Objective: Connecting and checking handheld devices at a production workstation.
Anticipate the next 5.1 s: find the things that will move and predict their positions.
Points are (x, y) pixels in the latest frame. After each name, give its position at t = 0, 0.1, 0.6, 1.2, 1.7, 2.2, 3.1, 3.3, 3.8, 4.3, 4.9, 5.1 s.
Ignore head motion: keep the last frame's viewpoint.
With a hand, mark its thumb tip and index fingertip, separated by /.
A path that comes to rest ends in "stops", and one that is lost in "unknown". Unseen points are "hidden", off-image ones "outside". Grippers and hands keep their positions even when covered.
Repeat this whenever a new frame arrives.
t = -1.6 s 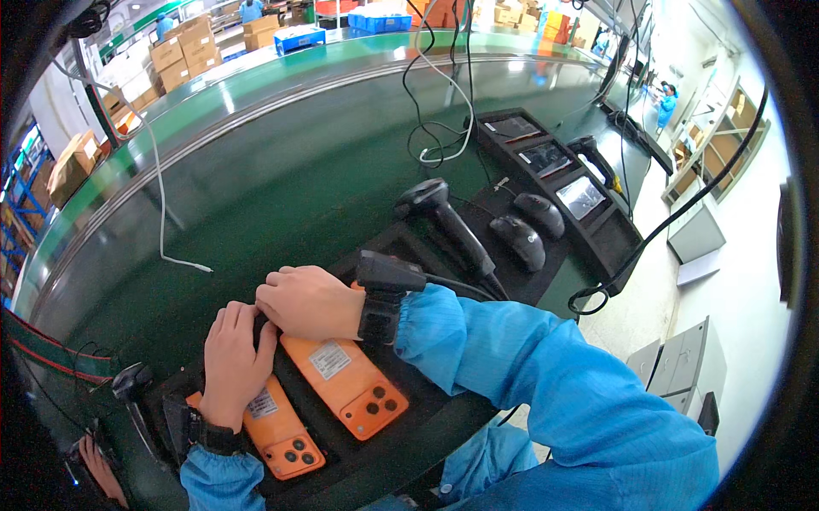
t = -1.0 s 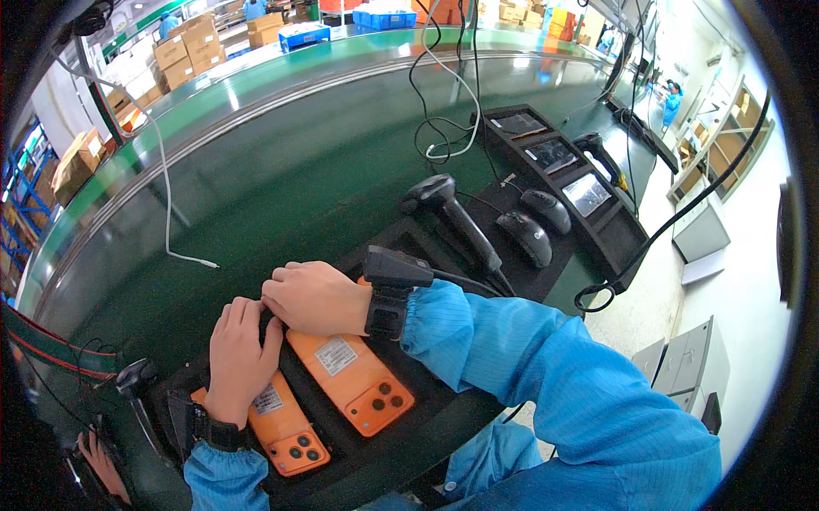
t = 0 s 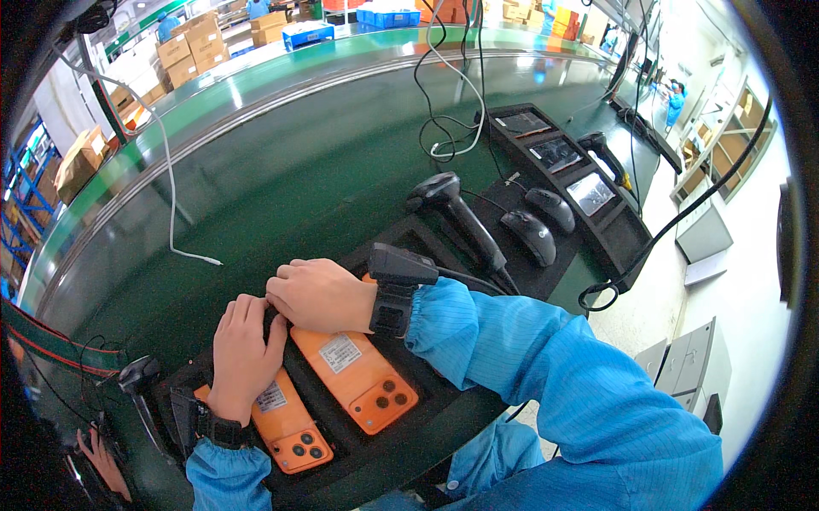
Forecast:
left hand: (276, 318)/(267, 309) (276, 319)/(267, 310) (276, 319)/(267, 310) (278, 318)/(267, 309) (277, 319)/(267, 303) (267, 312)/(255, 290) (265, 311)/(247, 276) (265, 309)/(246, 274) (258, 305)/(242, 271) (253, 299)/(241, 266) (252, 294)/(225, 255) (251, 295)/(226, 259)

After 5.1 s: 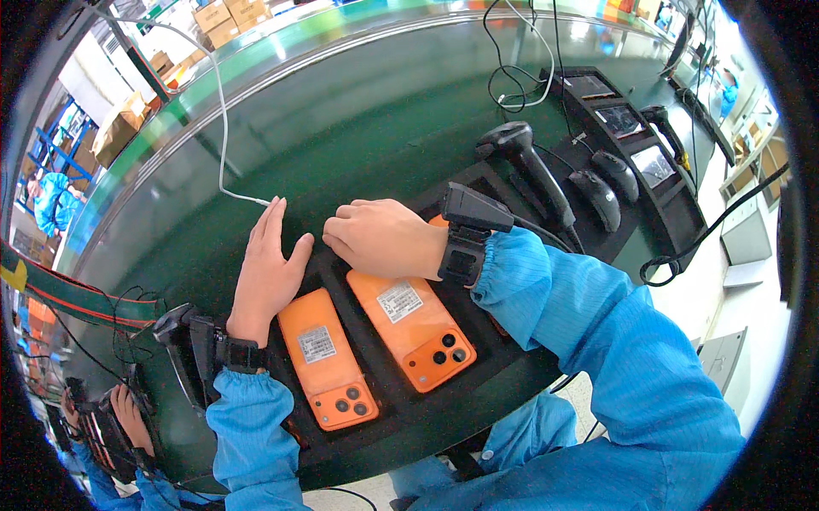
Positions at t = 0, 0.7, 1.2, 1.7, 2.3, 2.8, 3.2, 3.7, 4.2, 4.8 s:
white charging cable: (223, 96) (241, 93) (217, 101) (230, 95) (242, 92) (244, 89) (260, 91) (278, 85) (295, 82) (305, 92)
left hand: (305, 239)/(279, 201) (295, 233)/(267, 190) (295, 234)/(264, 194) (294, 234)/(257, 187) (293, 235)/(263, 184) (293, 236)/(272, 186) (299, 237)/(293, 195) (303, 249)/(301, 197) (313, 252)/(312, 203) (307, 242)/(313, 234)
right hand: (332, 244)/(345, 240) (333, 243)/(343, 238) (333, 242)/(345, 238) (333, 242)/(344, 238) (332, 243)/(344, 238) (331, 243)/(345, 238) (332, 243)/(343, 238) (332, 242)/(342, 238) (335, 242)/(338, 229) (334, 235)/(330, 228)

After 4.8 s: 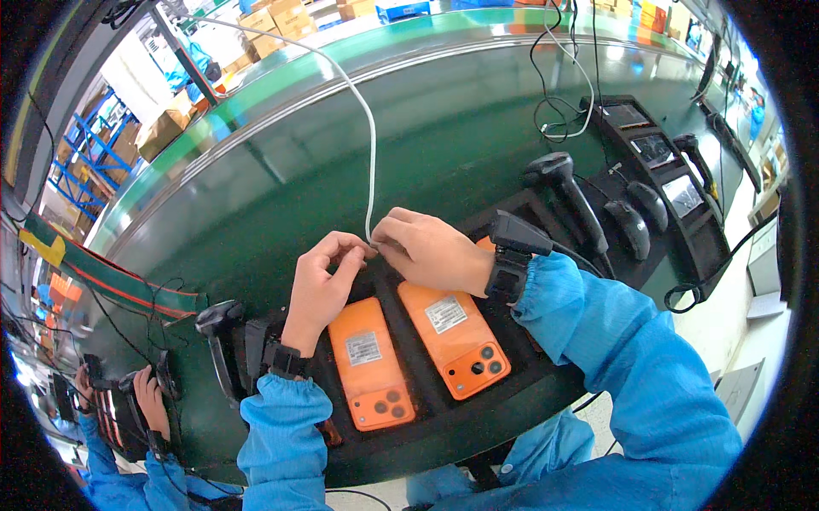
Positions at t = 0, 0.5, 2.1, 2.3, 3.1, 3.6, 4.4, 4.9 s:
white charging cable: (369, 112) (368, 110) (366, 107) (368, 104) (340, 105) stops
left hand: (360, 253)/(365, 246) (375, 265)/(374, 248) (370, 265)/(368, 257) stops

